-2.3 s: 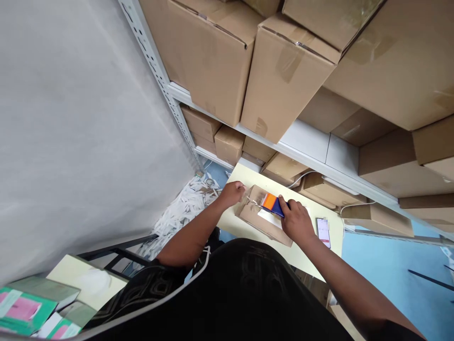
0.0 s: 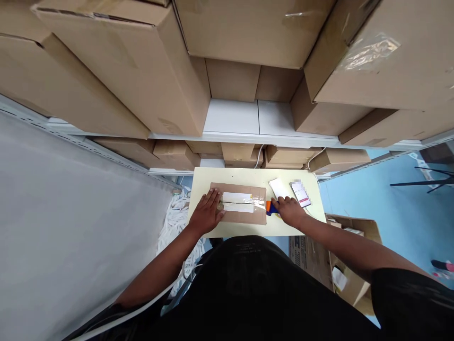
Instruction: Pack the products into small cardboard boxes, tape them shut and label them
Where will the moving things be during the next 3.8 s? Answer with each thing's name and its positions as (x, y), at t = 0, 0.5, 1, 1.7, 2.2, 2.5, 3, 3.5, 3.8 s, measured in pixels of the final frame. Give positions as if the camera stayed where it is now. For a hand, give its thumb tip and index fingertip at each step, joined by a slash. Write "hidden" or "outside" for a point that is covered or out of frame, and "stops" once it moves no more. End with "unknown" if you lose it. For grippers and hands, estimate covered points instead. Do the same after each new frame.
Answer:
small brown cardboard box: (238, 204) (238, 204) (235, 202) (232, 199) (231, 195) stops
blue and orange tape dispenser with yellow roll: (271, 207) (277, 214) (276, 215) (281, 214) (281, 214) (273, 214) (284, 215) (283, 225) (279, 219)
right hand: (284, 209)/(274, 199) (286, 214)/(279, 205) (281, 213)/(280, 206) (253, 192)/(255, 193) (262, 193)/(259, 195) (278, 217)/(282, 211) (281, 219)/(289, 210) (280, 229)/(282, 217) (277, 217)/(276, 213)

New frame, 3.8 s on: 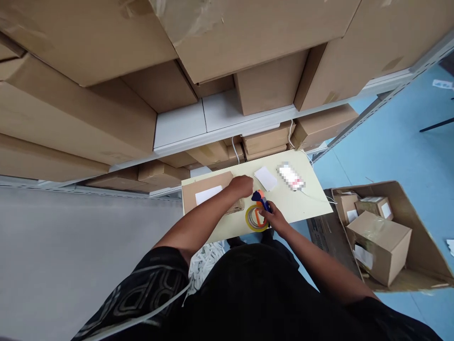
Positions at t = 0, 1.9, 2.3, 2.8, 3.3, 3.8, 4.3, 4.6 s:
small brown cardboard box: (209, 195) (209, 199) (204, 206) (206, 204) (210, 202) (207, 211) (209, 201) (203, 205)
blue and orange tape dispenser with yellow roll: (258, 213) (238, 228) (242, 210) (255, 222) (239, 250) (238, 205) (239, 244) (239, 212)
left hand: (250, 191)/(248, 190) (218, 226)/(212, 202) (212, 242)/(215, 215) (220, 234)/(218, 210) (237, 219)/(226, 200) (214, 244)/(211, 215) (227, 223)/(214, 203) (225, 232)/(219, 206)
right hand: (260, 211)/(261, 206) (241, 225)/(242, 219) (245, 207)/(244, 206) (256, 220)/(253, 214) (243, 245)/(242, 236) (239, 202)/(240, 201) (241, 238)/(240, 230) (240, 209)/(240, 209)

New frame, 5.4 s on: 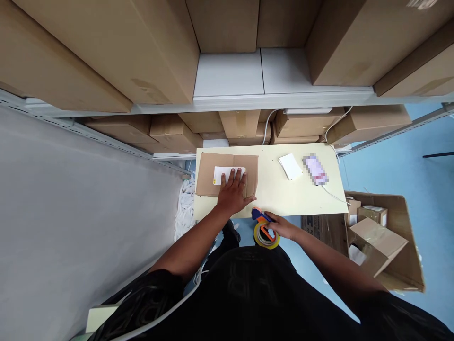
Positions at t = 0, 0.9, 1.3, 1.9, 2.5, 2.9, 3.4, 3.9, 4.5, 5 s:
small brown cardboard box: (228, 176) (226, 176) (227, 177) (229, 178) (230, 178) (230, 182) (231, 190) (226, 188) stops
blue and orange tape dispenser with yellow roll: (265, 230) (280, 202) (285, 193) (276, 147) (261, 63) stops
left hand: (253, 196)/(245, 172) (255, 198)/(245, 172) (246, 191)/(241, 175) (209, 195)/(199, 180) (203, 198)/(202, 184) (200, 204)/(204, 194) (201, 199)/(203, 191) (258, 194)/(259, 191) (285, 158)/(281, 157) (284, 159)/(281, 156)

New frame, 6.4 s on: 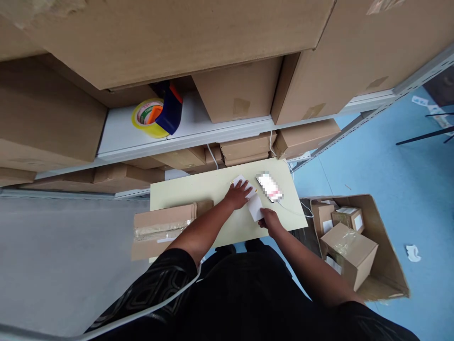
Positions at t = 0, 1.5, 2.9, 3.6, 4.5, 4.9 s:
white adhesive label: (255, 208) (160, 263) (113, 287) (125, 248) (151, 249) (161, 237)
left hand: (248, 199)/(252, 188) (104, 289)/(123, 281) (108, 294)/(117, 296) (101, 297)/(103, 297) (138, 253)/(135, 252) (150, 243)/(156, 238)
right hand: (261, 208)/(260, 213) (181, 255)/(191, 252) (113, 287)/(119, 288) (147, 247)/(153, 243) (165, 235)/(166, 232) (177, 228)/(177, 225)

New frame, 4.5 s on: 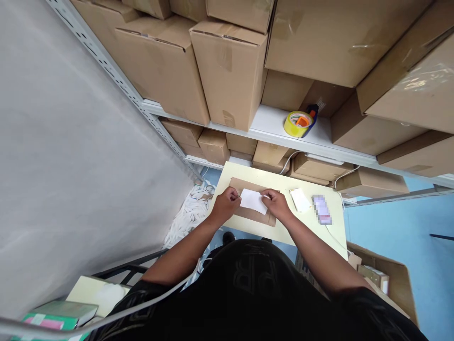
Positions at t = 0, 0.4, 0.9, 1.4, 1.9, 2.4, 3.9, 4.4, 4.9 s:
small brown cardboard box: (253, 202) (253, 202) (251, 199) (252, 201) (363, 214) outside (389, 274) stops
white adhesive label: (253, 201) (248, 199) (251, 198) (251, 199) (337, 201) (434, 273) (395, 267) stops
left hand: (240, 199)/(237, 198) (237, 198)/(239, 198) (239, 199)/(244, 190) (234, 199)/(233, 189) (362, 213)/(352, 193) outside (352, 299)/(334, 283) outside outside
right hand: (264, 197)/(260, 195) (261, 198)/(257, 196) (260, 204)/(260, 195) (278, 214)/(275, 211) (444, 277)/(418, 258) outside unknown

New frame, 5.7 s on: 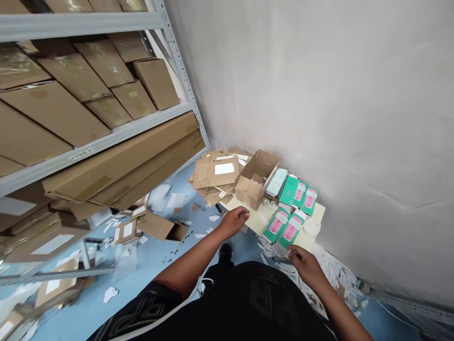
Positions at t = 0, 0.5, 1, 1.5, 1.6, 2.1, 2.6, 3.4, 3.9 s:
bunch of green and pink product packages: (289, 190) (287, 185) (291, 187) (292, 221) (302, 238) outside outside outside outside
left hand: (249, 214)/(249, 216) (238, 197)/(239, 199) (239, 202)/(241, 204) (287, 230)/(290, 216) (298, 245)/(300, 230) outside outside outside outside
right hand: (290, 253)/(287, 248) (276, 193)/(291, 192) (283, 194)/(298, 194) (275, 236)/(299, 235) (280, 249)/(312, 253) outside outside outside outside

